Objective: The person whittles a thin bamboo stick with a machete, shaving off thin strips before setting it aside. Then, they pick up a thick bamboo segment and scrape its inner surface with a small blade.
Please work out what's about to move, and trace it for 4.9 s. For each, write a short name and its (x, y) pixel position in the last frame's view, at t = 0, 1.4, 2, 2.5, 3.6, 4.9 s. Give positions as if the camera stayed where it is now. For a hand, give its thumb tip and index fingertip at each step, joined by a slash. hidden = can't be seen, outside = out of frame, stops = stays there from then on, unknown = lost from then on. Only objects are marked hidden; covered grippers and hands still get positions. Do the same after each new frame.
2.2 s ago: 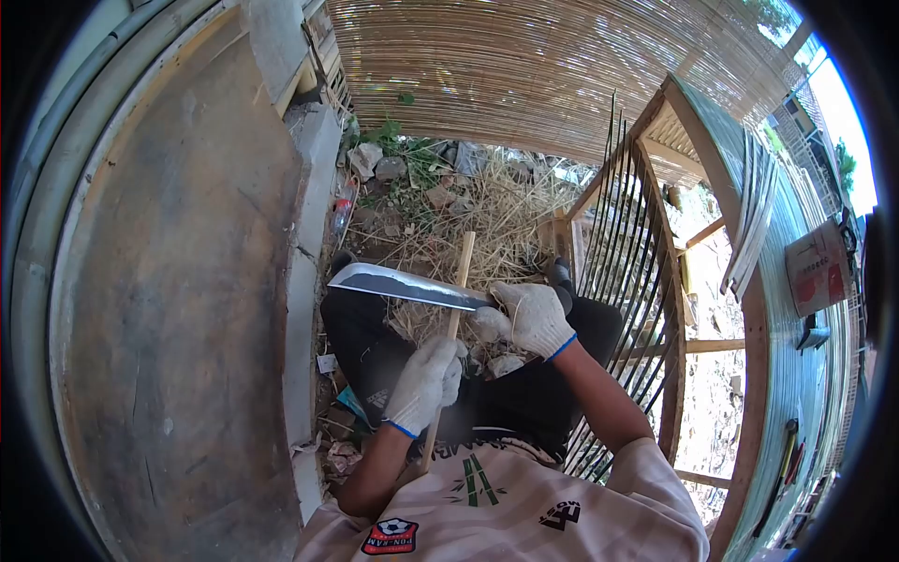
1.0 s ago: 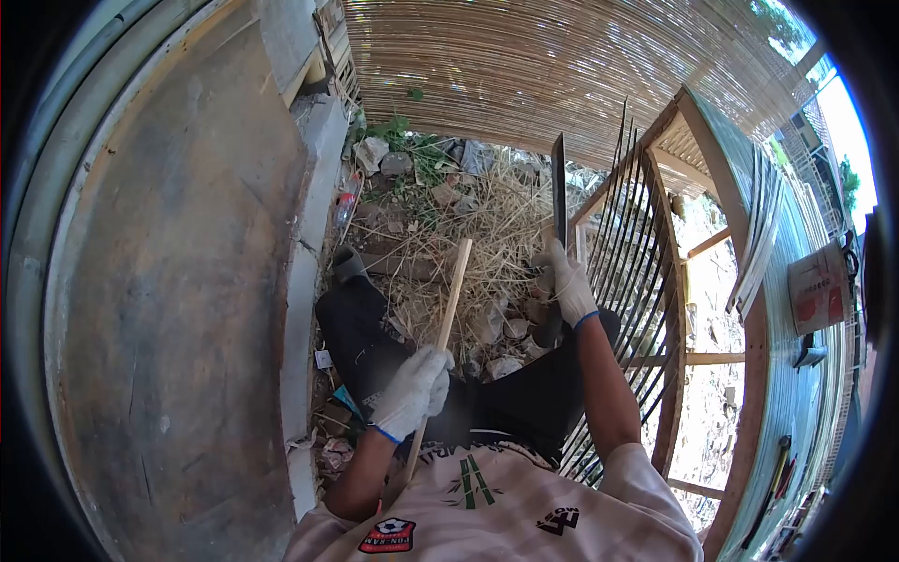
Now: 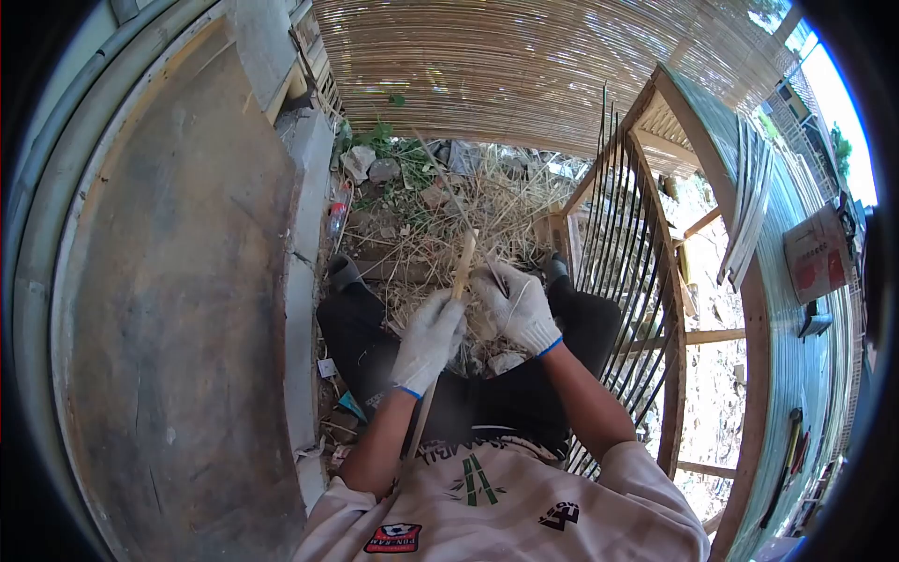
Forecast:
steel machete with dark handle: (468, 225) (520, 211) (410, 315) (438, 273) (438, 281) (419, 333)
thin bamboo stick: (435, 372) (409, 418) (425, 405) (425, 407) (432, 413) (436, 417)
left hand: (458, 302)/(468, 300) (422, 372)/(430, 355) (435, 339)/(436, 350) (440, 359)/(436, 325) (446, 379)/(450, 351) (441, 374)/(453, 358)
right hand: (473, 287)/(480, 278) (537, 241)/(542, 252) (461, 341)/(445, 301) (493, 319)/(483, 281) (482, 320)/(476, 282) (471, 364)/(459, 326)

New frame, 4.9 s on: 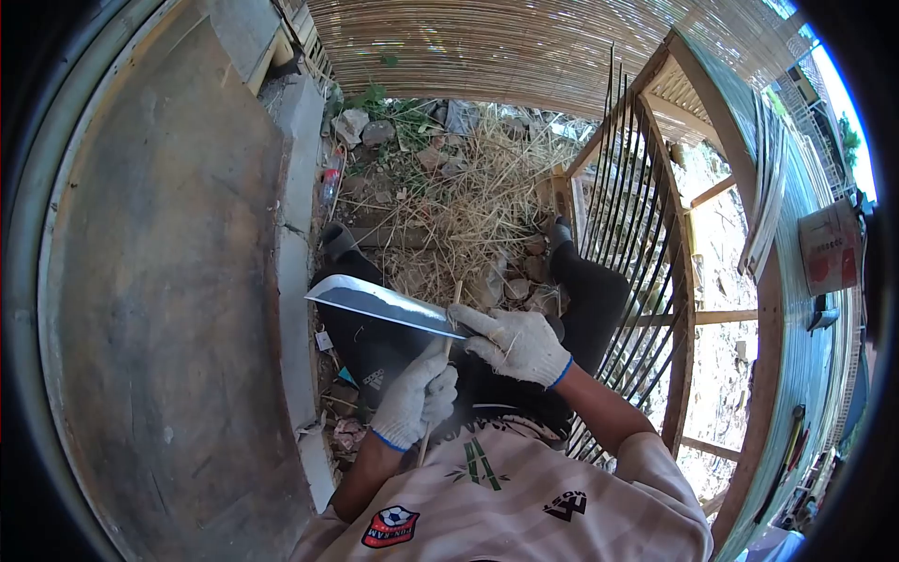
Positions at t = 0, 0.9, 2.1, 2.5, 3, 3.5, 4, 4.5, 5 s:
steel machete with dark handle: (414, 313) (429, 280) (406, 320) (418, 279) (410, 329) (517, 192) (409, 335) (414, 326) (424, 298)
left hand: (439, 357)/(451, 339) (449, 368)/(464, 341) (436, 339)/(452, 351) (437, 347)/(454, 360) (447, 351)/(461, 365) (432, 369)/(449, 377) (437, 353)/(452, 364) (439, 351)/(459, 358) (440, 349)/(459, 360)
right hand: (470, 346)/(457, 304) (487, 317)/(478, 280) (468, 354)/(457, 310) (486, 310)/(472, 271) (478, 359)/(463, 315) (547, 247)/(545, 211) (467, 358)/(452, 322) (481, 359)/(462, 317) (484, 325)/(469, 289)

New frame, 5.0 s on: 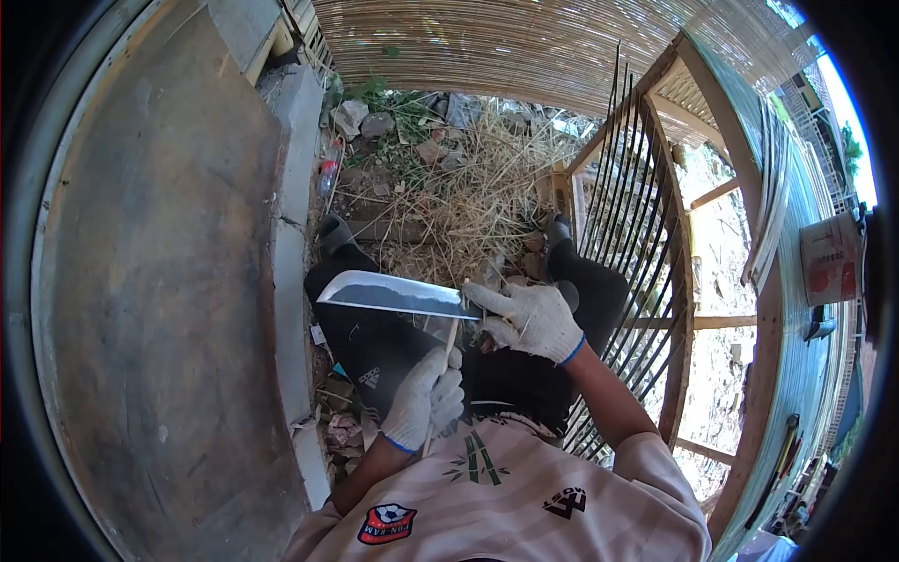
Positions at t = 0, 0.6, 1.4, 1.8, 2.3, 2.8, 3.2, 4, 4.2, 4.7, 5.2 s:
steel machete with dark handle: (421, 298) (404, 336) (553, 169) (401, 325) (421, 299) (426, 242) (402, 339) (518, 262) (503, 287) (488, 285) (485, 284)
thin bamboo stick: (437, 398) (432, 398) (410, 411) (430, 394) (425, 395) (411, 393) (414, 400) (383, 375) (382, 364) (322, 273) (165, 157)
left hand: (438, 350)/(457, 362) (431, 348)/(450, 365) (409, 371)/(428, 385) (434, 333)/(450, 357) (431, 330)/(447, 348) (407, 334)/(429, 344) (416, 337)/(429, 340) (379, 319)/(397, 330) (386, 311)/(394, 323) (341, 210)/(356, 211) (95, 164)/(103, 149)
right hand: (482, 326)/(468, 289) (463, 362)/(446, 323) (581, 225)/(581, 192) (466, 353)/(449, 310) (479, 314)/(465, 274) (489, 298)/(476, 255) (454, 354)/(441, 292) (514, 281)/(505, 287) (494, 307)/(493, 312) (482, 303)/(477, 310) (478, 305)/(474, 308)

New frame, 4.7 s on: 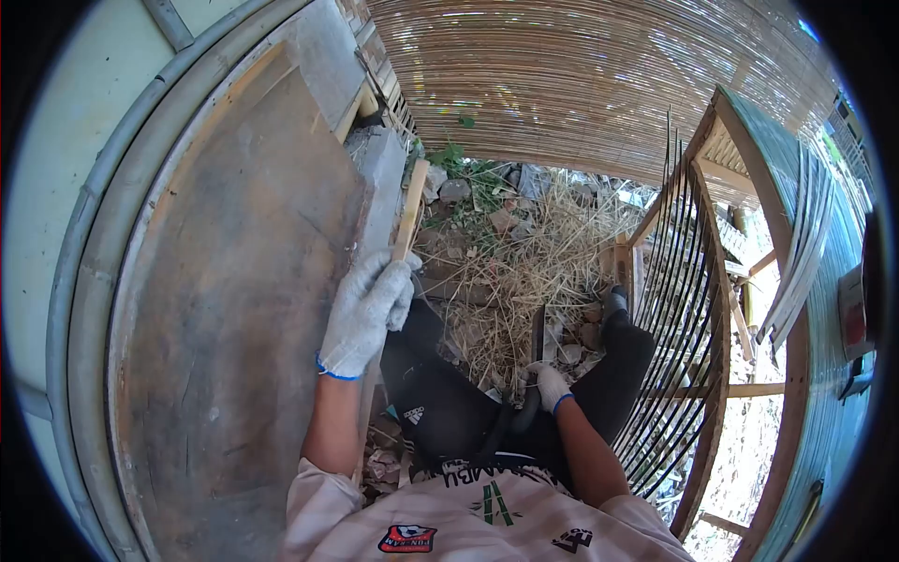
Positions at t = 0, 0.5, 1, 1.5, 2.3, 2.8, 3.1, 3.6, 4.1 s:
steel machete with dark handle: (538, 348) (536, 348) (542, 338) (550, 311) (427, 354) (445, 332) (457, 312) (511, 256) (535, 226)
thin bamboo stick: (384, 309) (276, 204) (457, 268) (445, 191) (485, 239) (505, 244) (514, 249) (535, 283) (537, 297)
left hand: (403, 264)/(415, 267) (222, 195)/(226, 185) (448, 346)/(451, 325) (437, 374)/(434, 348) (454, 381)/(466, 386) (458, 391)/(472, 373) (462, 404)/(471, 377) (455, 428)/(469, 407) (437, 451)/(453, 430)
right hand: (531, 364)/(525, 370) (528, 366)/(524, 369) (533, 362)/(531, 360) (536, 355)/(526, 355) (476, 394)/(466, 353) (489, 372)/(483, 331) (501, 353)/(494, 315) (547, 301)/(545, 268) (571, 270)/(570, 239)

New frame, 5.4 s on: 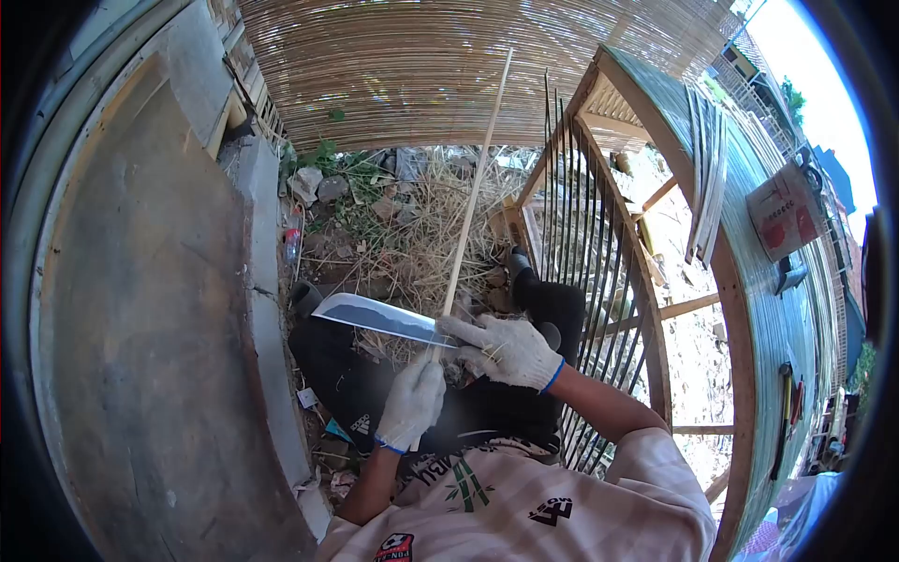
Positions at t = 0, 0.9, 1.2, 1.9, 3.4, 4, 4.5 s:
steel machete with dark handle: (410, 326) (447, 244) (400, 345) (412, 284) (496, 173) (403, 323) (416, 272)
thin bamboo stick: (471, 211) (484, 251) (471, 221) (473, 230) (476, 303) (466, 242) (466, 259)
left hand: (436, 366)/(448, 359) (428, 416)/(435, 397) (433, 376)/(433, 356) (423, 400)/(426, 377) (381, 472)/(391, 451) (415, 402)/(432, 398) (401, 430)/(422, 429)
right hand: (463, 354)/(449, 315) (495, 283)/(490, 249) (455, 369)/(439, 331) (471, 313)/(459, 274) (531, 212)/(530, 186) (458, 349)/(446, 312) (475, 308)/(466, 268)

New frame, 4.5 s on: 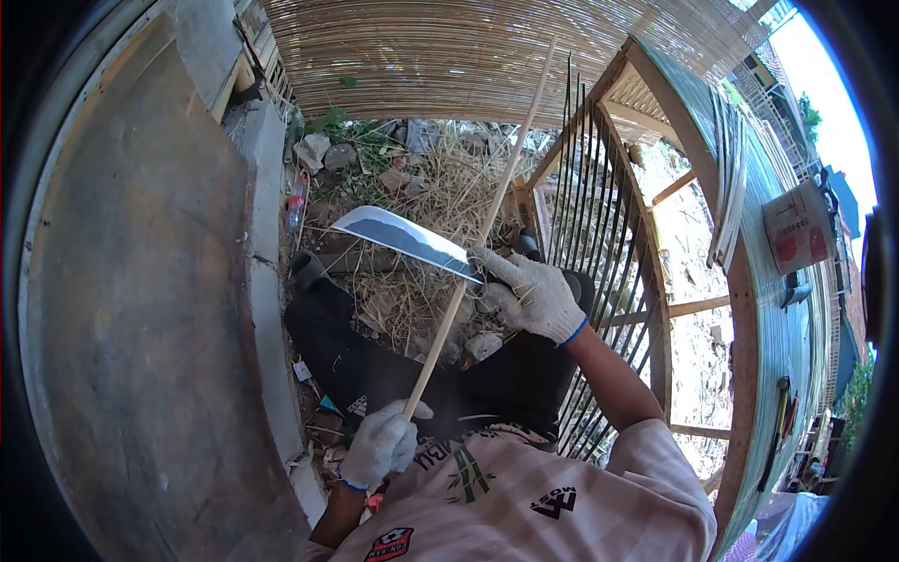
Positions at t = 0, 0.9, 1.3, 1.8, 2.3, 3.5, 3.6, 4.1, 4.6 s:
steel machete with dark handle: (430, 249) (534, 211) (453, 318) hidden hidden (459, 238) (450, 227) (418, 268) (430, 278)
thin bamboo stick: (482, 239) (418, 189) (592, 92) (719, 147) (727, 176) (720, 196) stops
thick split bamboo segment: hidden hidden hidden hidden hidden hidden hidden (534, 252) (528, 269)
left hand: (405, 415)/(426, 414) (354, 417)/(363, 394) (497, 307)/(495, 268) (659, 221)/(652, 199) (709, 195)/(699, 200) (448, 314)/(439, 300) (445, 297)/(437, 287) (426, 308)/(417, 308) (438, 315)/(430, 313)
right hand: (489, 291)/(483, 249) (528, 228)/(516, 239) (436, 325)/(436, 323) (431, 320)/(434, 326) (449, 319)/(440, 341) (444, 253)/(439, 241) (437, 240)/(431, 231) (523, 270)/(525, 280) (528, 307)/(533, 308)

